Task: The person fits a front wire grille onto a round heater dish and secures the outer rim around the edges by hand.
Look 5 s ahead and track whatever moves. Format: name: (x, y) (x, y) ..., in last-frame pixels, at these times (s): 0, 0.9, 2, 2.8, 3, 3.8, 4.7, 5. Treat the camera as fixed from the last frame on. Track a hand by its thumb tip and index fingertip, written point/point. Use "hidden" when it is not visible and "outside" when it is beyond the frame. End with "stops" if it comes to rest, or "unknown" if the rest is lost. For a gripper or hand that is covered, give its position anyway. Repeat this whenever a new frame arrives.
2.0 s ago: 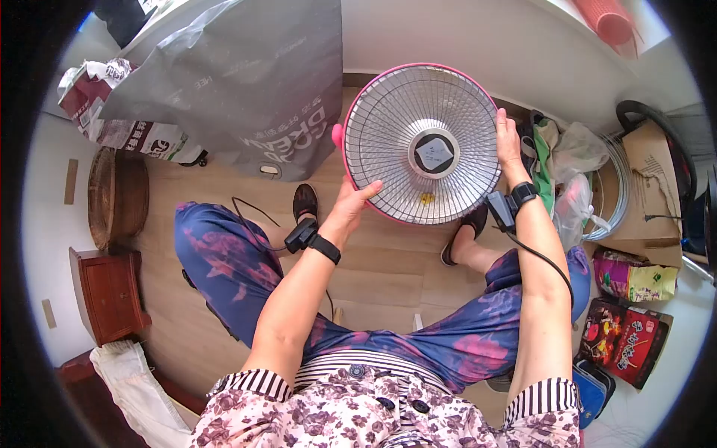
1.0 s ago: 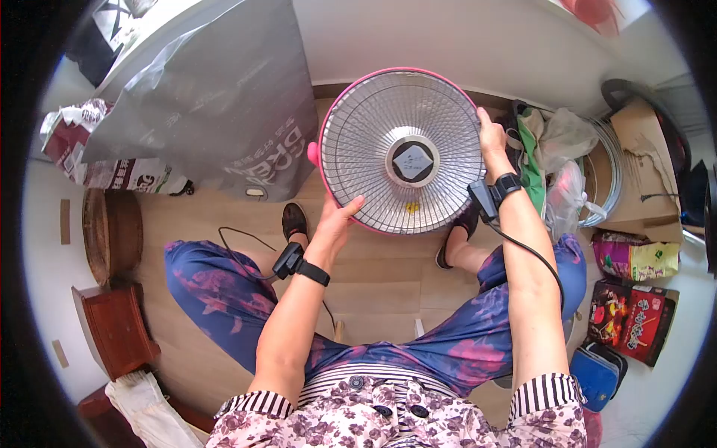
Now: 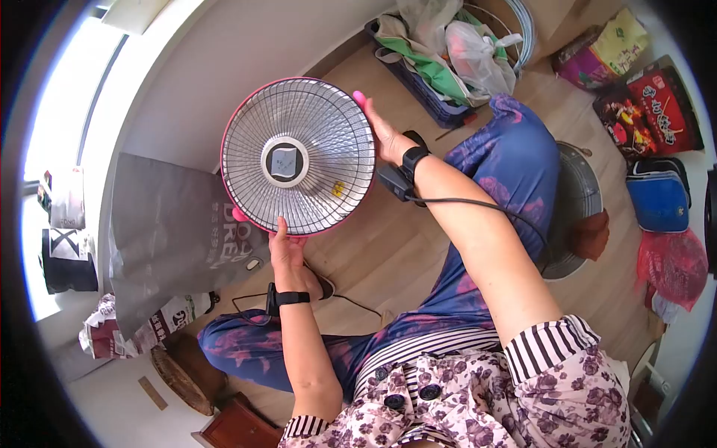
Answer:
pink round heater with wire grille: (298, 157) (296, 155) (304, 151) (286, 161) (284, 160) (282, 162) (299, 157) (301, 156)
left hand: (278, 218)/(282, 215) (275, 221)/(259, 222) (238, 173)/(239, 170) (191, 172)/(215, 168) (199, 168)/(224, 166) (202, 171)/(229, 163) (223, 172)/(237, 165) (225, 174)/(237, 167)
right hand: (370, 97)/(339, 115) (356, 100)/(344, 108) (353, 105)/(340, 116) (357, 86)/(344, 96) (356, 84)/(347, 94) (362, 83)/(345, 96) (386, 91)/(357, 118) (360, 109)/(343, 121)

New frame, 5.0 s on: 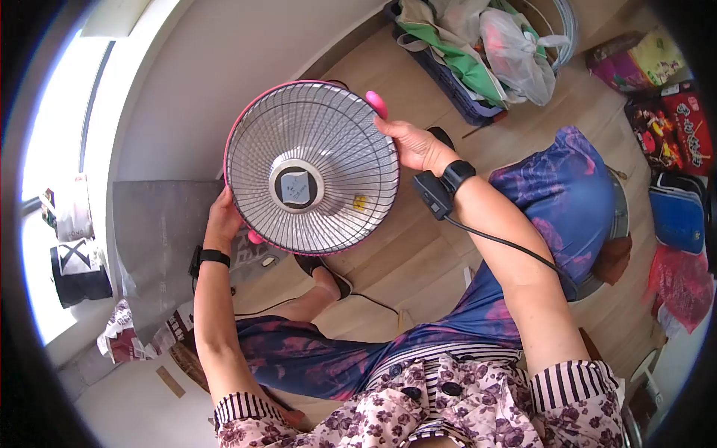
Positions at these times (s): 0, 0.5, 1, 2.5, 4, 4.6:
left hand: (229, 187)/(242, 177) (227, 179)/(231, 170) (246, 190)/(244, 178) (244, 192)/(241, 180) (240, 186)/(241, 179) (232, 189)/(242, 187)
right hand: (378, 118)/(358, 128) (376, 114)/(361, 123) (415, 73)/(406, 99) (406, 67)/(405, 93) (399, 113)/(388, 134) (391, 153)/(382, 157)

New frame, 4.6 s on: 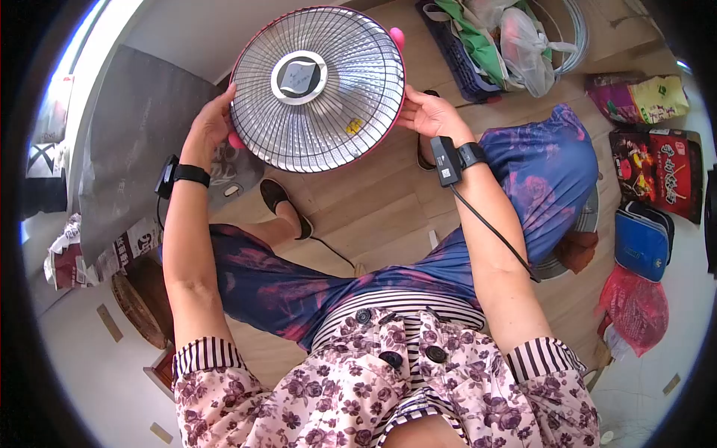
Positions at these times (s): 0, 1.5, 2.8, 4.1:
pink round heater with wire grille: (318, 90) (304, 87) (312, 101) (312, 113)
left hand: (236, 84)/(243, 90) (248, 110)/(233, 101) (261, 124)/(243, 125) (239, 137)/(242, 131)
right hand: (406, 85)/(394, 89) (388, 80)/(382, 74) (397, 72)/(384, 75) (388, 72)/(380, 73)

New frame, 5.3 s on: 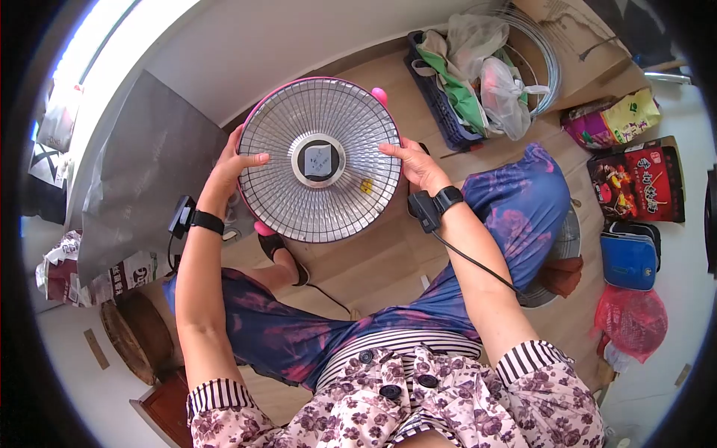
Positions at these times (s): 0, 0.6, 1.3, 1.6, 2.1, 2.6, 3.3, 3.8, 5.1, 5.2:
pink round heater with wire grille: (319, 159) (322, 161) (331, 152) (334, 151) (335, 151) (274, 206) (278, 203) (285, 196) stops
red-handled screwdriver: (464, 150) (464, 150) (464, 150) (459, 153) (478, 155) (449, 200) (447, 129) (348, 117) (296, 131) (295, 133)
left hand: (268, 159)/(248, 127) (268, 158)/(251, 126) (271, 154)/(251, 120) (276, 148)/(255, 120) (279, 142)/(260, 120) (220, 200)/(214, 161) (233, 188)/(225, 147) (245, 176)/(234, 131) (253, 193)/(240, 136) (259, 193)/(245, 137)
right hand: (381, 148)/(377, 137) (475, 49)/(470, 57) (461, 158)/(463, 152) (452, 157)/(455, 148) (481, 159)/(490, 155) (453, 177)/(458, 176) (430, 127)/(444, 128) (320, 137)/(347, 124) (287, 134)/(290, 123) (286, 136)/(289, 125)

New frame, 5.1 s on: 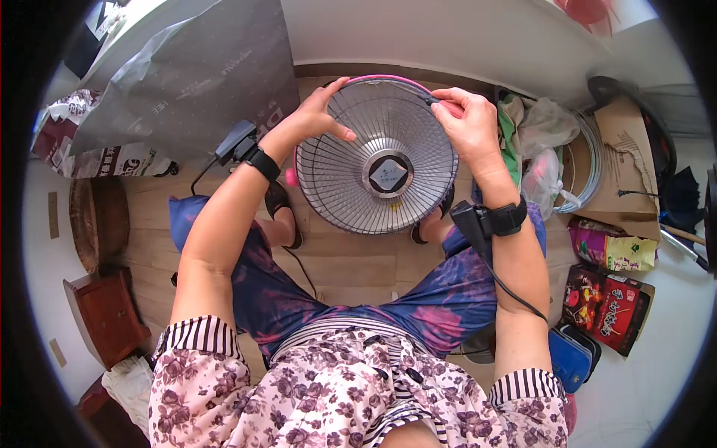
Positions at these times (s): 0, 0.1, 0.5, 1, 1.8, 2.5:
red-handled screwdriver: (438, 103) (435, 105) (422, 97) (414, 89) (412, 90) (401, 104)
right hand: (437, 104)/(438, 95) (434, 105)/(435, 96) (427, 95)/(428, 93) (418, 83)/(423, 83) (408, 86)/(413, 86) (400, 108)/(405, 109)

